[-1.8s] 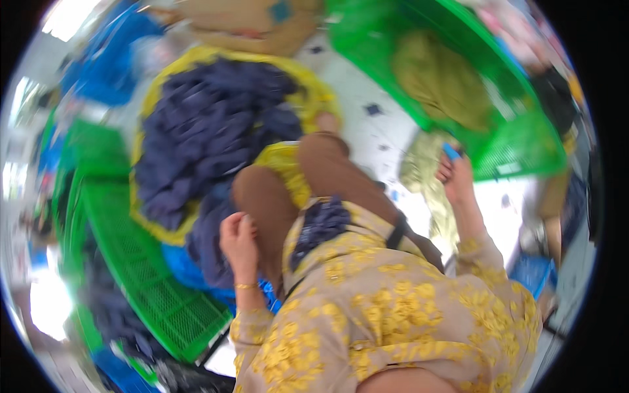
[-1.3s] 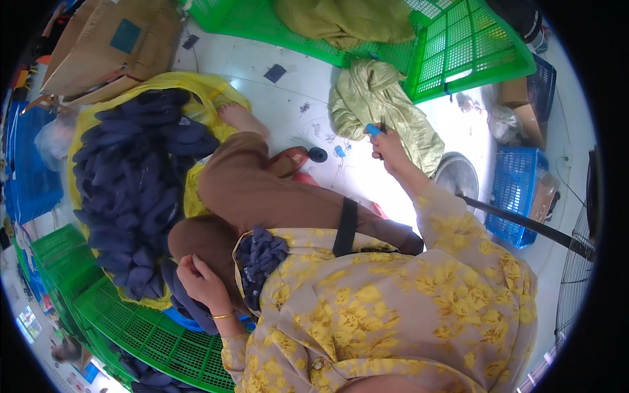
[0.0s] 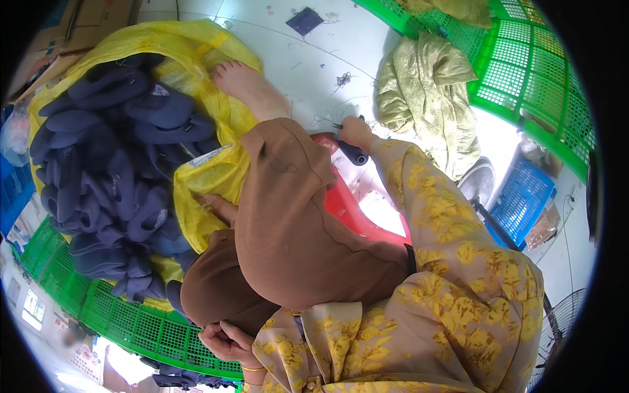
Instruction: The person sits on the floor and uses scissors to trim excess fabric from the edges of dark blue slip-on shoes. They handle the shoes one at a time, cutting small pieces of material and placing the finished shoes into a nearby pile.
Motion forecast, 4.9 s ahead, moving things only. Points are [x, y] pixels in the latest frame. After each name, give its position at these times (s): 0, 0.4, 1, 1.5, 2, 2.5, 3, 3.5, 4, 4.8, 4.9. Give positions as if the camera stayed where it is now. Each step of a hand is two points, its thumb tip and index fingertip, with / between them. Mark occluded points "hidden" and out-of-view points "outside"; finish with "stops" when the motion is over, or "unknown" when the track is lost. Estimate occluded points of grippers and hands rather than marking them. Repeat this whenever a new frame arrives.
black thread snips: [360, 120] [379, 154] [431, 295] [464, 352] [412, 352] [434, 260] [447, 167] outside [307, 376] [312, 358] [311, 360]
strand of dark thread: [334, 125] [354, 120] hidden hidden hidden hidden hidden hidden hidden hidden hidden
left hand: [219, 323]/[222, 331] [222, 319]/[225, 328] [334, 335]/[338, 328] outside outside outside/[224, 392] [221, 387]/[228, 384] outside/[235, 392] [265, 381]/[267, 377] [302, 369]/[304, 370] [306, 370]/[306, 371]
right hand: [342, 132]/[344, 131] [350, 139]/[349, 138] [398, 321]/[397, 316] [417, 355]/[418, 355] [359, 345]/[359, 348] [381, 262]/[384, 255] [402, 175]/[402, 165] outside [290, 375]/[280, 376] [301, 364]/[302, 362] [300, 367]/[301, 364]

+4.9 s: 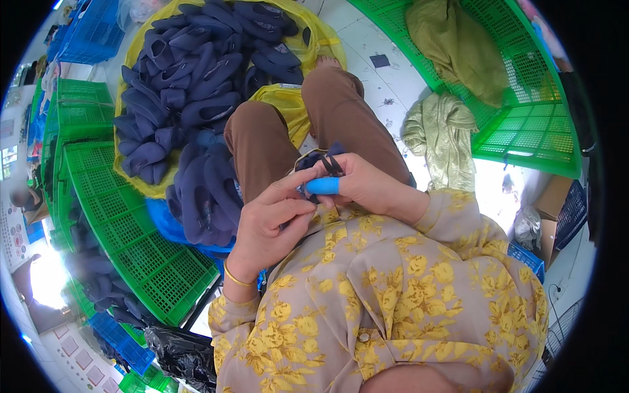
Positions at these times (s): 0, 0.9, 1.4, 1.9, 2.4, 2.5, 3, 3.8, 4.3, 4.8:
black thread snips: [333, 167] [334, 179] [334, 172] [342, 171] [347, 161] [344, 163] [344, 159] [345, 157] [349, 150] [343, 158]
left hand: [304, 216]/[309, 207] [284, 192]/[289, 183] [295, 204]/[295, 201] [281, 192]/[281, 180] [295, 197]/[298, 178] [299, 194]/[299, 179] [296, 199]/[291, 194] [299, 202]/[292, 196] [267, 195]/[263, 188] [300, 198]/[303, 186]
right hand: [312, 184]/[311, 189] [316, 190]/[311, 186] [313, 186]/[308, 184] [312, 185]/[308, 184] [321, 180]/[313, 180] [321, 180]/[313, 182] [320, 177]/[312, 177] [320, 173]/[313, 171] [323, 162]/[317, 161] [318, 166]/[308, 169]

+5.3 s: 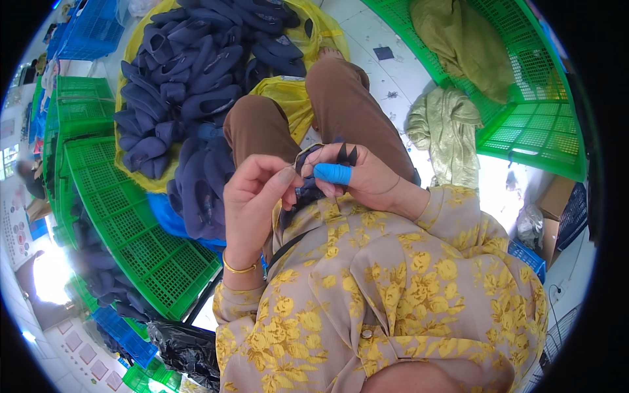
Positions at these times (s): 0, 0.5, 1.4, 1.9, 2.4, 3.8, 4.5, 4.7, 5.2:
black thread snips: [346, 158] [338, 162] [343, 164] [346, 155] [344, 157] [432, 258] [431, 143] [440, 105] hidden
sewing needle: [298, 177] [304, 166] [306, 165] [307, 165] [311, 165] [265, 160] [332, 138] [347, 111] hidden
left hand: [287, 173]/[293, 165] [292, 163]/[298, 156] [278, 162]/[278, 158] [296, 170]/[301, 164] [303, 168]/[307, 162] [239, 145]/[254, 137] [299, 115]/[312, 113] [327, 99]/[339, 96] [338, 84]/[336, 82]
right hand: [319, 168]/[305, 167] [311, 175]/[303, 171] [313, 179]/[314, 180] [322, 166]/[320, 175] [322, 167]/[320, 179] [454, 332]/[421, 339] [384, 154]/[365, 135] [381, 107]/[373, 91] unknown

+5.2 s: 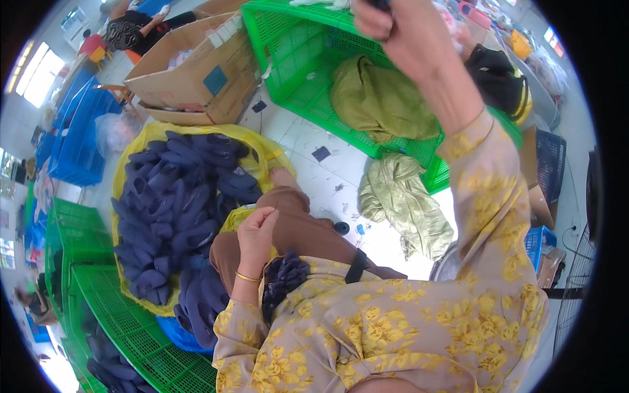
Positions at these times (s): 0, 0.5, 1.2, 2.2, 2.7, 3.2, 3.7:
black thread snips: [379, 5] [461, 19] [503, 35] [321, 81] outside [513, 65] [519, 77]
sewing needle: hidden hidden hidden [287, 120] [244, 151] [233, 171] [230, 183]
strand of dark thread: hidden hidden hidden [296, 118] [267, 128] [279, 147] [280, 156]
left hand: [274, 214]/[274, 212] [253, 203]/[251, 202] [205, 213]/[204, 213] [284, 127]/[298, 123] [229, 160]/[244, 165] [224, 178]/[234, 182] [221, 189]/[231, 192]
right hand: outside outside [507, 28]/[501, 19] [292, 94]/[284, 95] outside [515, 58]/[515, 54] [519, 69]/[518, 68]

